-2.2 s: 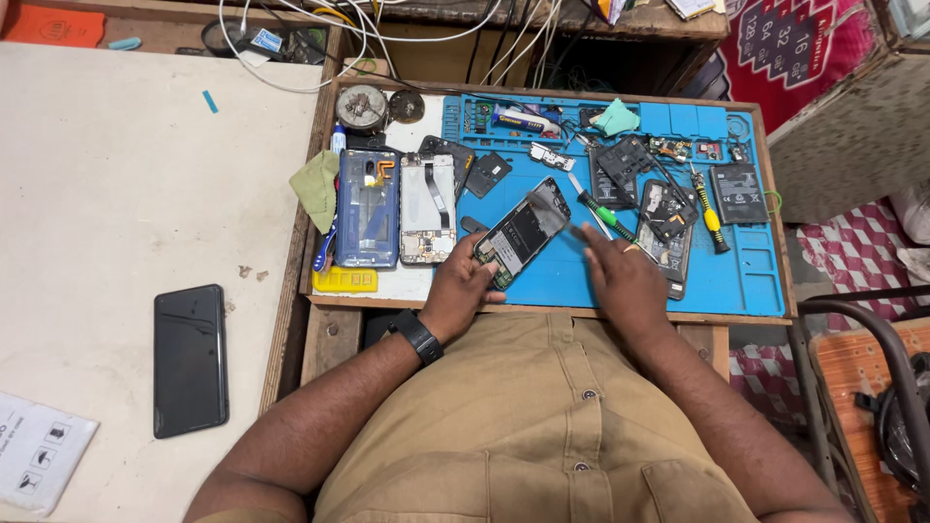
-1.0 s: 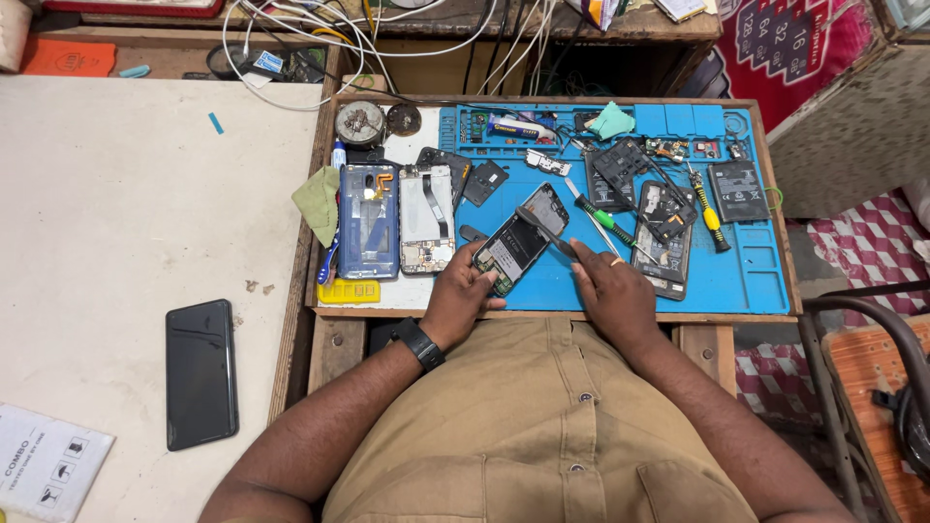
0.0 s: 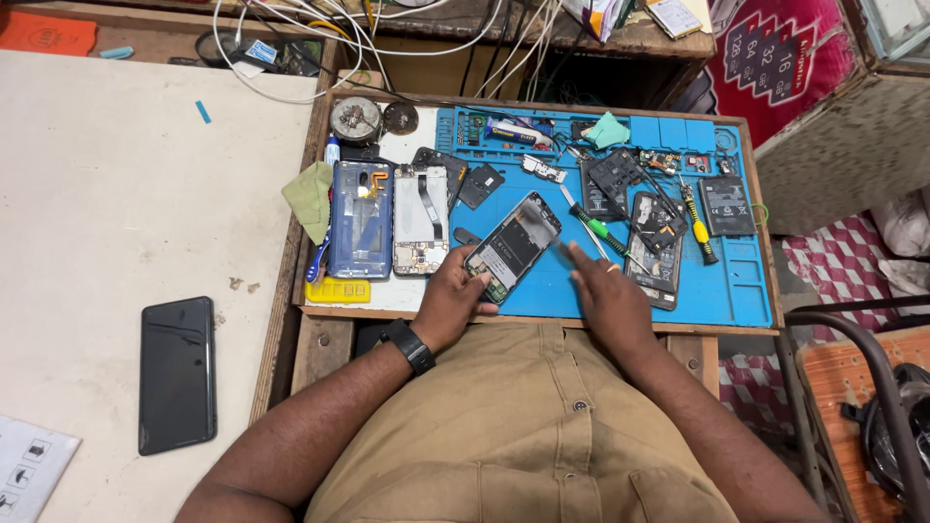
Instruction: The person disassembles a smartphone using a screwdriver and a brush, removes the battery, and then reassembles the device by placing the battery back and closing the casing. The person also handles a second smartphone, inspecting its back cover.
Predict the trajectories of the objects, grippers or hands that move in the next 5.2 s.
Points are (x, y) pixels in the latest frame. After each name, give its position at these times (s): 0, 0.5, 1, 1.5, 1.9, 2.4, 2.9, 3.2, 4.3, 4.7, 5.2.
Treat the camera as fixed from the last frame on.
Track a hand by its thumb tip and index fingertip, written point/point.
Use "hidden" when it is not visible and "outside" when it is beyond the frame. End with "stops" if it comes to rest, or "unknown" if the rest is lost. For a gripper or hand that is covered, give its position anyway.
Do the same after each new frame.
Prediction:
opened HTC smartphone with black label and green board: (511, 248) (510, 247) (511, 251) (509, 246) (508, 240) (487, 236) (479, 233) (479, 235) (485, 233) (491, 241) (481, 241)
black and white toothbrush: (559, 248) (545, 269) (541, 271) (543, 293) (554, 267) (546, 277) (549, 278) (539, 282) (534, 287) (534, 294) (545, 298)
left hand: (487, 275)/(485, 251) (483, 270)/(483, 253) (485, 270)/(485, 250) (483, 270)/(481, 252) (494, 294)/(496, 247) (475, 288)/(478, 236) (444, 263)/(476, 235) (448, 264)/(475, 237) (447, 256)/(480, 232) (450, 248)/(492, 240) (442, 243)/(493, 242)
right hand: (574, 280)/(573, 244) (561, 297)/(551, 267) (561, 305)/(553, 271) (569, 321)/(553, 289) (589, 292)/(566, 263) (586, 291)/(555, 268) (591, 289)/(557, 267) (579, 291)/(547, 272) (573, 293)/(540, 275) (574, 300)/(539, 283) (578, 305)/(549, 287)

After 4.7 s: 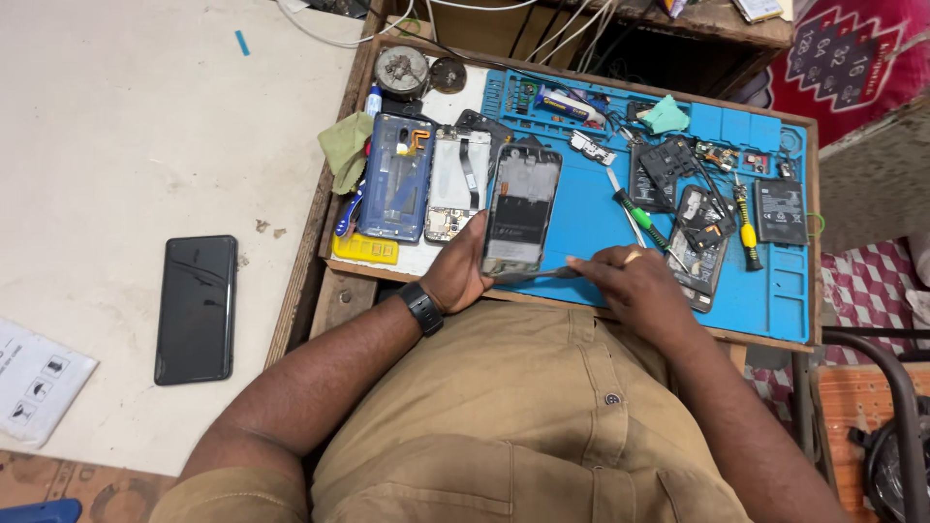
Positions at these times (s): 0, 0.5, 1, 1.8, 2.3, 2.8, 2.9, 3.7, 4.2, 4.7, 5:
black and white toothbrush: (559, 272) (563, 277) (551, 265) (584, 265) (582, 259) (572, 256) (571, 270) (611, 226) (608, 221) (620, 200) (572, 177)
left hand: (477, 214)/(521, 209) (469, 207)/(521, 213) (470, 205)/(524, 213) (471, 204)/(522, 211) (469, 206)/(521, 216) (467, 204)/(524, 215) (467, 205)/(523, 217) (475, 209)/(527, 220) (478, 210)/(528, 223) (485, 219)/(530, 229) (483, 223)/(527, 231)
right hand: (600, 283)/(567, 261) (603, 288)/(576, 266) (591, 279)/(562, 255) (618, 280)/(590, 257) (610, 269)/(583, 251) (604, 264)/(574, 245) (609, 278)/(574, 258) (635, 244)/(619, 221) (629, 241)/(613, 216) (591, 222)/(597, 221) (547, 214)/(555, 221)

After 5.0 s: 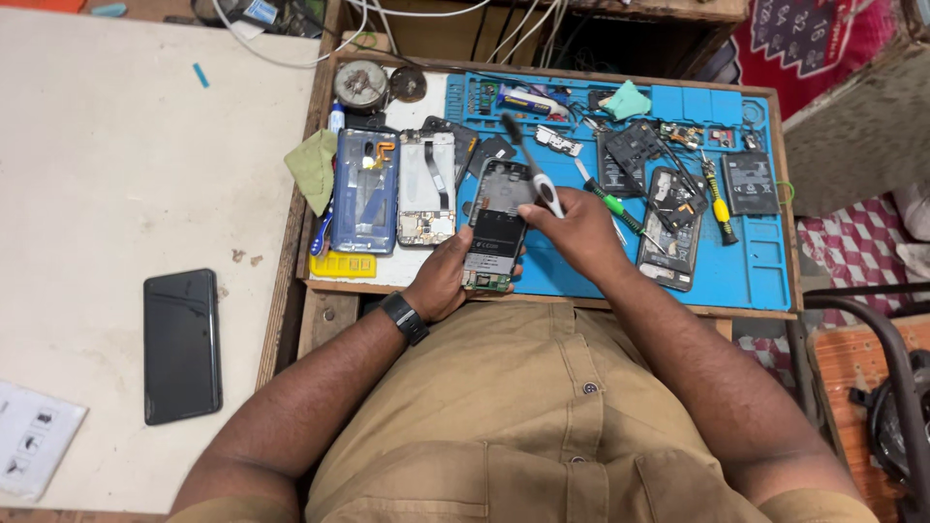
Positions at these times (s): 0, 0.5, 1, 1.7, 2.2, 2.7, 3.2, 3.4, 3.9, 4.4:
opened HTC smartphone with black label and green board: (497, 225) (501, 229) (492, 205) (477, 199) (494, 213) (502, 223) (525, 232) (523, 226) (552, 215) (569, 208)
black and white toothbrush: (536, 174) (535, 173) (575, 160) (534, 230) (574, 245) stops
left hand: (461, 225)/(507, 230) (462, 226)/(508, 232) (443, 205)/(506, 207) (425, 217)/(504, 205) (437, 234)/(523, 220) (464, 251)/(544, 241) (491, 258)/(535, 250) (499, 268)/(535, 257) (518, 306)/(518, 209) (533, 302)/(532, 273)
right hand: (524, 211)/(534, 217) (532, 215)/(539, 226) (588, 196)/(570, 194) (544, 258)/(525, 255) (523, 300)/(515, 288) (536, 306)/(517, 297) (562, 333)/(533, 311) (575, 329)/(538, 303) (580, 319)/(549, 288) (564, 325)/(547, 281)

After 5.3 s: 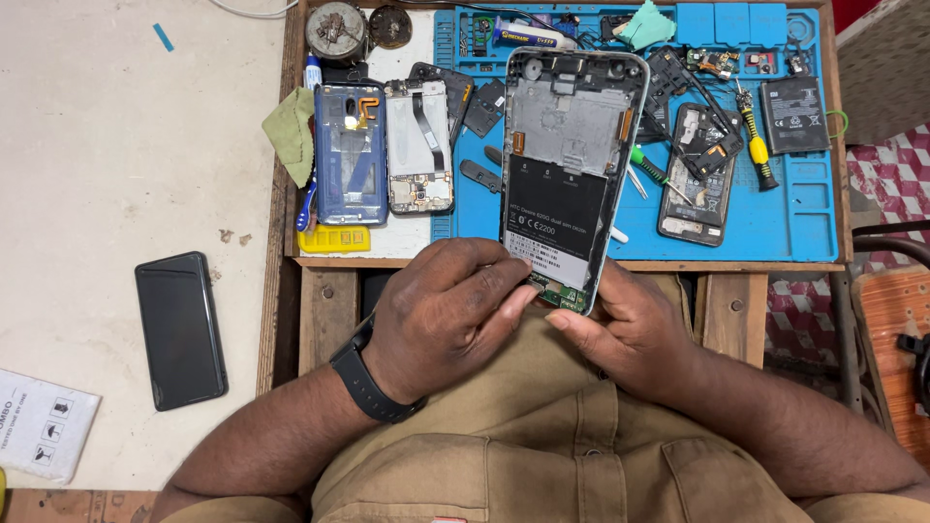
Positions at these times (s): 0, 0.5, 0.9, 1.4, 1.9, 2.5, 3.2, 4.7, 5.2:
opened HTC smartphone with black label and green board: (567, 179) (563, 180) (564, 181) (600, 208) (483, 264) (475, 209) (487, 182) (507, 190) (499, 187)
green and black screwdriver: (644, 163) (644, 163) (644, 163) (644, 163) (644, 163) (627, 156) (646, 315) (632, 320) (633, 284)
left hand: (529, 293)/(523, 265) (528, 295)/(517, 265) (526, 298)/(518, 271) (518, 344)/(477, 238) (481, 371)/(543, 224) (400, 260)/(519, 206) (409, 244)/(513, 195) (430, 254)/(528, 207) (418, 243)/(528, 214)
right hand: (558, 321)/(552, 262) (554, 322)/(543, 270) (560, 316)/(545, 269) (590, 329)/(558, 272) (571, 336)/(518, 288) (623, 177)/(647, 163) (599, 312)/(597, 279) (571, 319)/(579, 292) (595, 299)/(589, 274)

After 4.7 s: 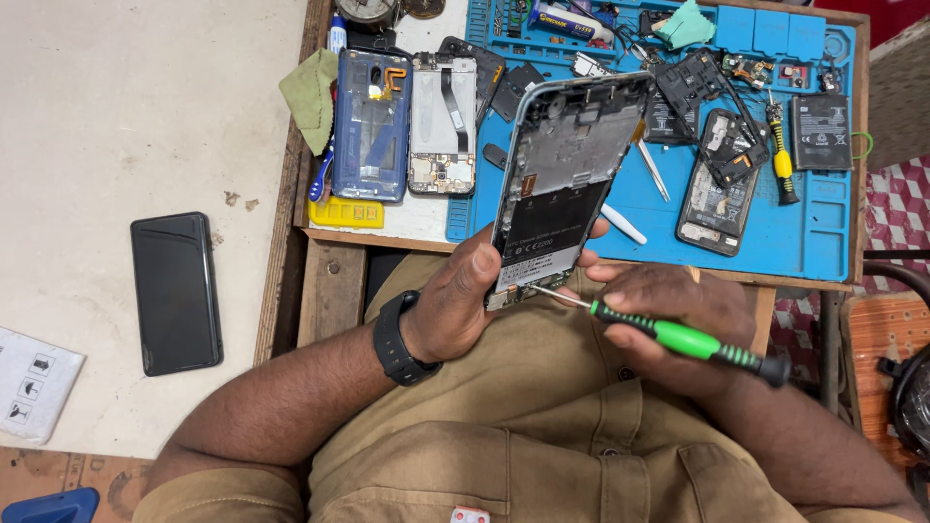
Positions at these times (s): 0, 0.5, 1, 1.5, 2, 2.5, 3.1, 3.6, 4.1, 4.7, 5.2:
opened HTC smartphone with black label and green board: (564, 189) (553, 185) (554, 196) (554, 224) (555, 237) (552, 239) (547, 246) (546, 255) stops
green and black screwdriver: (679, 337) (675, 298) (729, 363) (791, 331) (688, 365) (681, 368) (670, 327) (646, 317) (650, 319) (657, 331) (661, 326)
left hand: (480, 251)/(575, 208) (465, 237)/(574, 214) (464, 210)/(590, 224) (471, 237)/(589, 258) (484, 248)/(593, 262) (487, 248)/(593, 253) (493, 237)/(596, 260) (485, 225)/(579, 256) (492, 227)/(581, 251) (496, 232)/(575, 248) (500, 229)/(578, 250)
right hand: (605, 327)/(618, 301) (628, 308)/(623, 282) (677, 360)/(676, 321) (716, 346)/(701, 296) (639, 381)/(625, 340) (634, 382)/(623, 341) (626, 356)/(606, 306) (577, 363)/(592, 288) (581, 374)/(598, 294) (580, 347)/(600, 302) (588, 336)/(603, 299)

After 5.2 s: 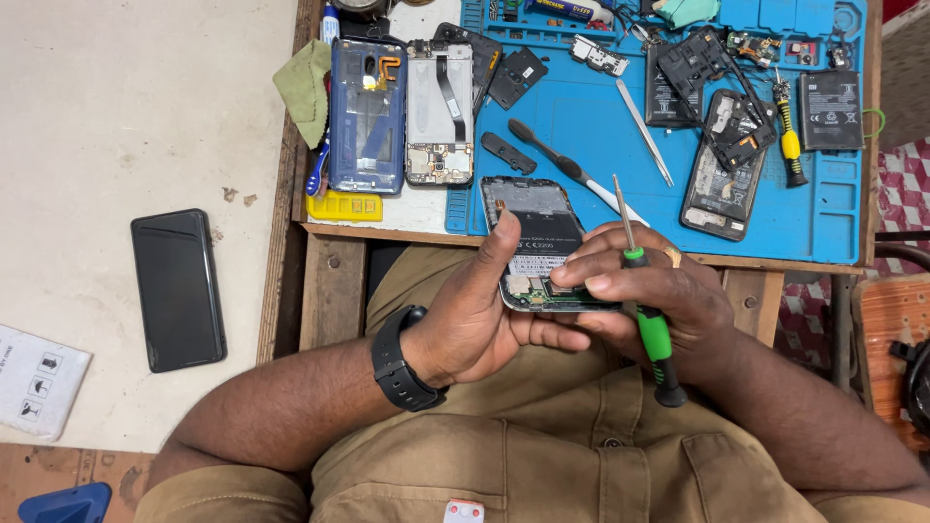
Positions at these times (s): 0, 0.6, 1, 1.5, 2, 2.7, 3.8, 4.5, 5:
opened HTC smartphone with black label and green board: (541, 244) (526, 237) (529, 217) (538, 219) (556, 221) (561, 225) (571, 213) stops
green and black screwdriver: (650, 315) (640, 322) (635, 327) (636, 342) (646, 347) (649, 310) (750, 371) (739, 384) (734, 375)
left hand: (494, 221)/(576, 240) (514, 236)/(571, 241) (531, 277)/(572, 257) (528, 266)/(575, 255) (545, 302)/(591, 263) (528, 283)/(599, 272) (530, 338)/(601, 275) (528, 335)/(599, 280) (528, 315)/(602, 282)
right hand: (584, 327)/(597, 289) (573, 327)/(586, 298) (590, 343)/(583, 340) (565, 342)/(574, 318) (572, 339)/(586, 312) (576, 295)/(593, 265) (668, 366)/(659, 337) (654, 365)/(656, 350) (650, 363)/(658, 337)

